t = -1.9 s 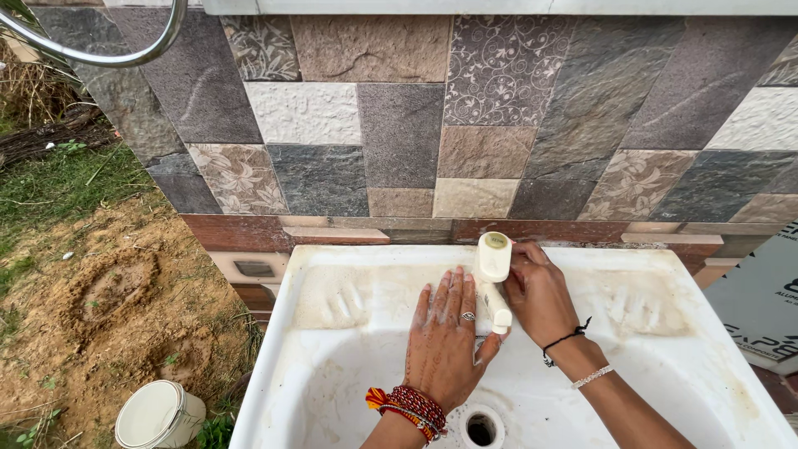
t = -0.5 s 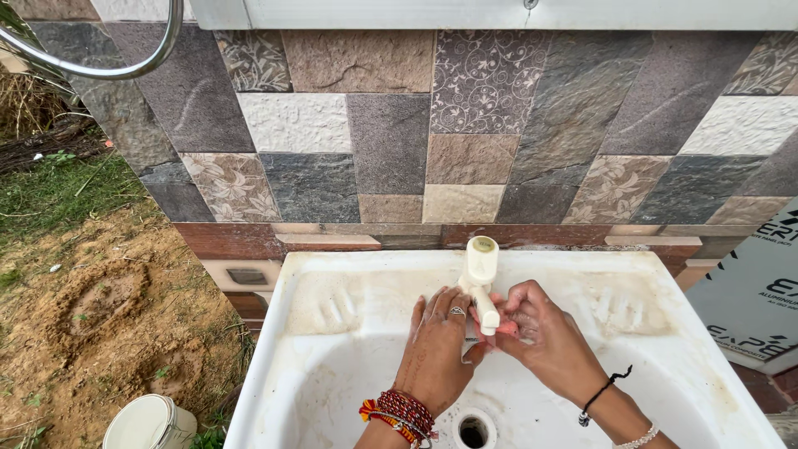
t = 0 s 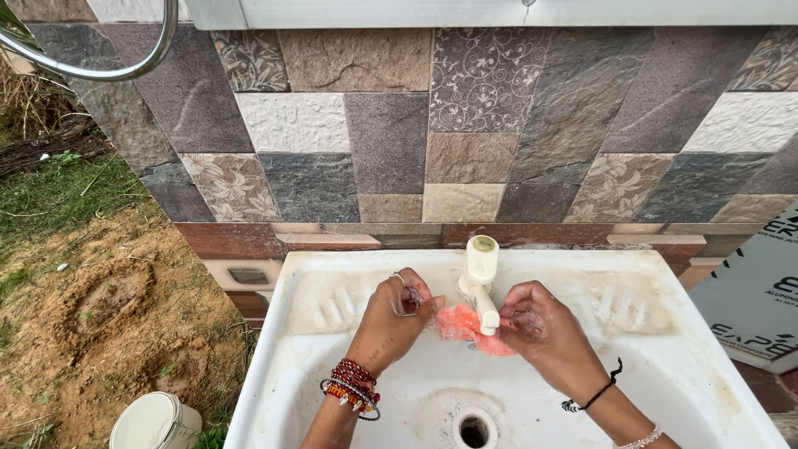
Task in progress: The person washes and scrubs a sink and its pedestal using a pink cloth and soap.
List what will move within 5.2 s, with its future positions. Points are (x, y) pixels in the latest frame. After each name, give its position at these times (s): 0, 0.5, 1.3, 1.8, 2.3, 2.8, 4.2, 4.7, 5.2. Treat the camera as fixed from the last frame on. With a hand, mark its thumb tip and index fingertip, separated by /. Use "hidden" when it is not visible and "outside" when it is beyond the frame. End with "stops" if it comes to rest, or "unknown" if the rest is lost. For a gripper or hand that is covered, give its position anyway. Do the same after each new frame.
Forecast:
pink cloth: (469, 328) (432, 301) (434, 279) (391, 285) (418, 284) (439, 291) (443, 321) (376, 308) (379, 289)
left hand: (442, 307)/(425, 311) (460, 323)/(439, 297) (470, 316)/(447, 281) (449, 304)/(405, 282) (459, 314)/(428, 280) (500, 342)/(457, 304) (495, 387)/(447, 314) (419, 343)/(385, 300) (412, 308)/(384, 280)
right hand: (496, 336)/(505, 312) (510, 317)/(504, 305) (512, 314)/(505, 303) (508, 314)/(502, 302) (507, 316)/(500, 302) (507, 318)/(500, 306) (501, 320)/(498, 284) (510, 312)/(504, 293) (504, 322)/(497, 296)

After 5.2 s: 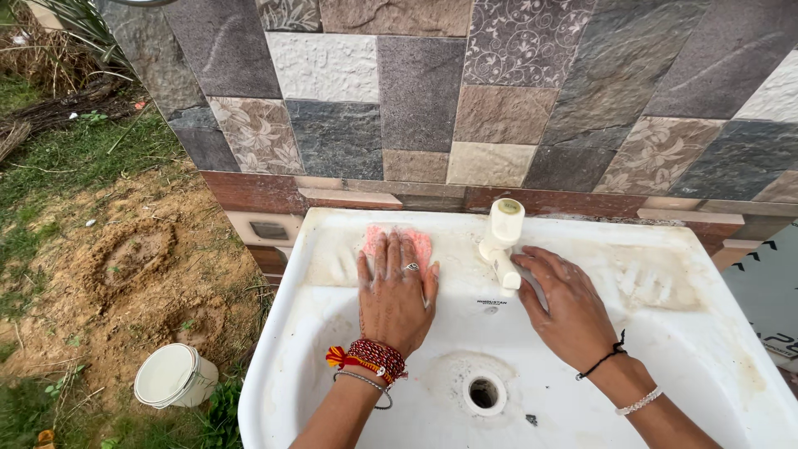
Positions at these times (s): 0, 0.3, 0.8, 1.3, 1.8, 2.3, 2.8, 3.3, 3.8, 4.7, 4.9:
pink cloth: (398, 248) (362, 246) (365, 246) (359, 244) (337, 274) (330, 247) (366, 230) (454, 227) (353, 253) (370, 262) (357, 269)
left hand: (430, 268)/(402, 240) (387, 258)/(352, 233) (378, 269)/(359, 238) (377, 263)/(364, 239) (363, 304)/(340, 271) (364, 269)/(330, 241) (400, 257)/(372, 230) (471, 265)/(460, 252) (359, 292)/(351, 283) (424, 310)/(378, 262) (408, 317)/(364, 261)

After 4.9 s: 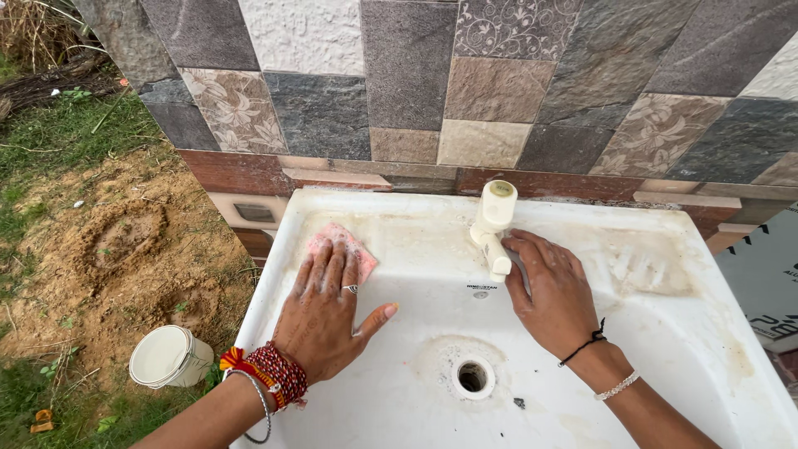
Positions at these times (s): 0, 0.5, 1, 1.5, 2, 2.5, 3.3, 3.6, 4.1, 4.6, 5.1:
pink cloth: (342, 252) (332, 230) (436, 226) (371, 216) (450, 205) (503, 208) (591, 213) hidden hidden hidden (535, 235)
left hand: (394, 301)/(350, 244) (394, 260)/(337, 223) (451, 265)/(439, 234) (415, 243)/(385, 212) (457, 237)/(457, 213) (491, 165)/(497, 189) (519, 160)/(526, 192) (527, 163)/(530, 203) (481, 173)/(504, 209) (476, 231)/(472, 216) (477, 280)/(468, 237)
right hand: (513, 272)/(510, 244) (512, 270)/(510, 244) (510, 271)/(508, 244) (509, 271)/(511, 243) (517, 248)/(513, 233) (521, 209)/(515, 186) (581, 226)/(585, 212) (535, 238)/(527, 230) (515, 236)/(524, 221) (514, 274)/(521, 240) (523, 267)/(544, 225)

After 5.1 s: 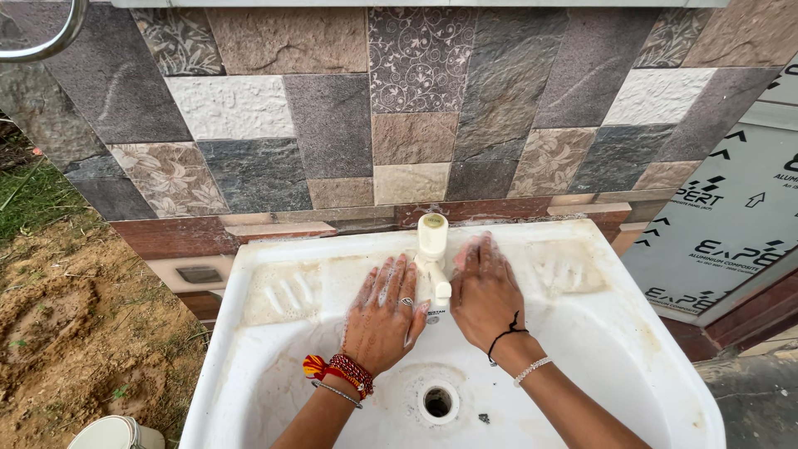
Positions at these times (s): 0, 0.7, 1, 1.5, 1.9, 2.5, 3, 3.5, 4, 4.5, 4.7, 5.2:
pink cloth: (466, 257) (456, 274) (517, 257) (532, 262) (538, 266) (536, 264) (537, 262) (546, 254) (558, 252) (561, 257) (575, 276) (577, 264)
left hand: (422, 306)/(409, 268) (434, 321)/(412, 275) (431, 321)/(409, 279) (430, 322)/(409, 280) (429, 326)/(411, 283) (428, 327)/(411, 284) (432, 328)/(409, 286) (431, 321)/(401, 280) (430, 319)/(403, 278) stops
right hand: (461, 287)/(473, 247) (466, 286)/(468, 266) (506, 268)/(514, 248) (532, 282)/(540, 263) (537, 287)/(545, 268) (536, 280)/(548, 260) (533, 275)/(546, 254) (541, 269)/(557, 244) (557, 267)/(568, 246) (565, 275)/(574, 253) (587, 294)/(587, 281) (599, 278)/(591, 268)

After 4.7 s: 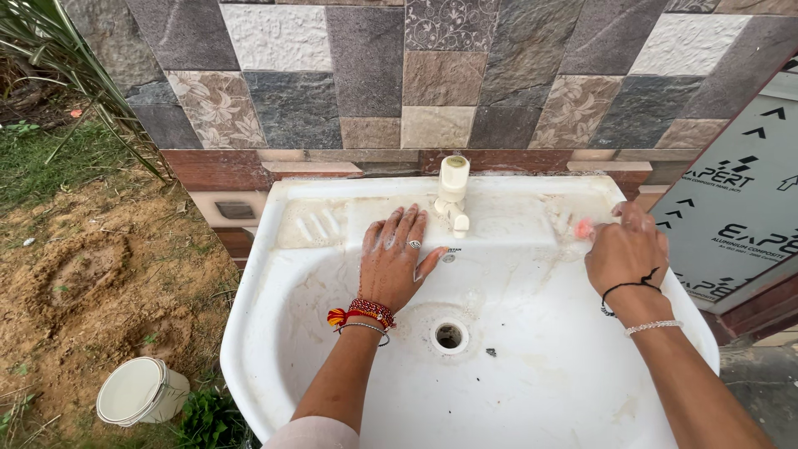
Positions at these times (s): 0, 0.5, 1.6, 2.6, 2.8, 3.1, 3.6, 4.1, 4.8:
pink cloth: (586, 228) (589, 218) (501, 202) (475, 235) (471, 240) (465, 247) (451, 242) (435, 216) (439, 225)
left hand: (442, 250)/(421, 213) (441, 252)/(419, 214) (443, 233)/(427, 207) (451, 250)/(445, 228) (442, 259)/(449, 231) (412, 235)/(412, 234) (432, 249)/(432, 238) (452, 238)/(428, 210) (442, 240)/(419, 210)
right hand: (596, 244)/(597, 234) (610, 230)/(602, 222) (507, 221)/(508, 208) (465, 262)/(456, 248) (467, 269)/(448, 246) (480, 253)/(467, 240) (470, 251)/(464, 246) (481, 242)/(471, 232) (482, 229)/(480, 212)

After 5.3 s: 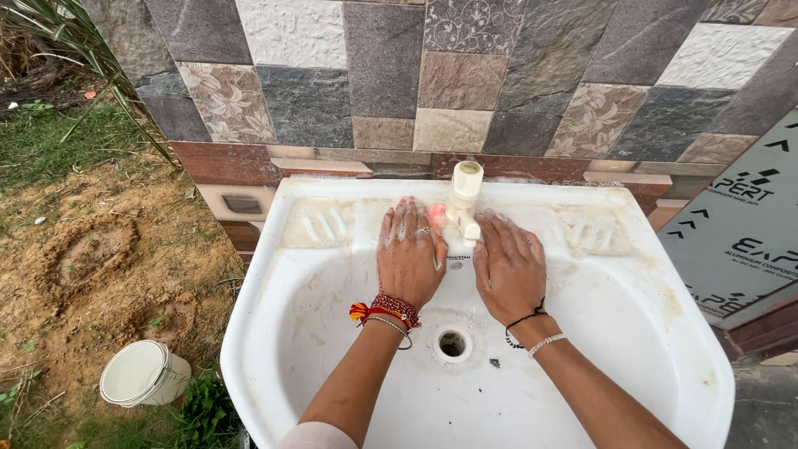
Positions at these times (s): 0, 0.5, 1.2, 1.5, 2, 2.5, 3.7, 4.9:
pink cloth: (431, 217) (389, 208) (422, 213) (378, 212) (450, 239) (480, 243) hidden (469, 172)
left hand: (443, 240)/(429, 219) (412, 225)/(384, 206) (458, 247)/(444, 217) (421, 227)/(392, 205) (448, 255)/(453, 241) (460, 258)/(449, 232) (477, 253)/(447, 193) (440, 169)/(463, 165)
right hand: (477, 246)/(482, 221) (475, 247)/(481, 220) (474, 240)/(475, 211) (491, 226)/(492, 207) (490, 231)/(488, 216) (496, 228)/(501, 223) (484, 209)/(475, 194) (464, 178)/(466, 169)

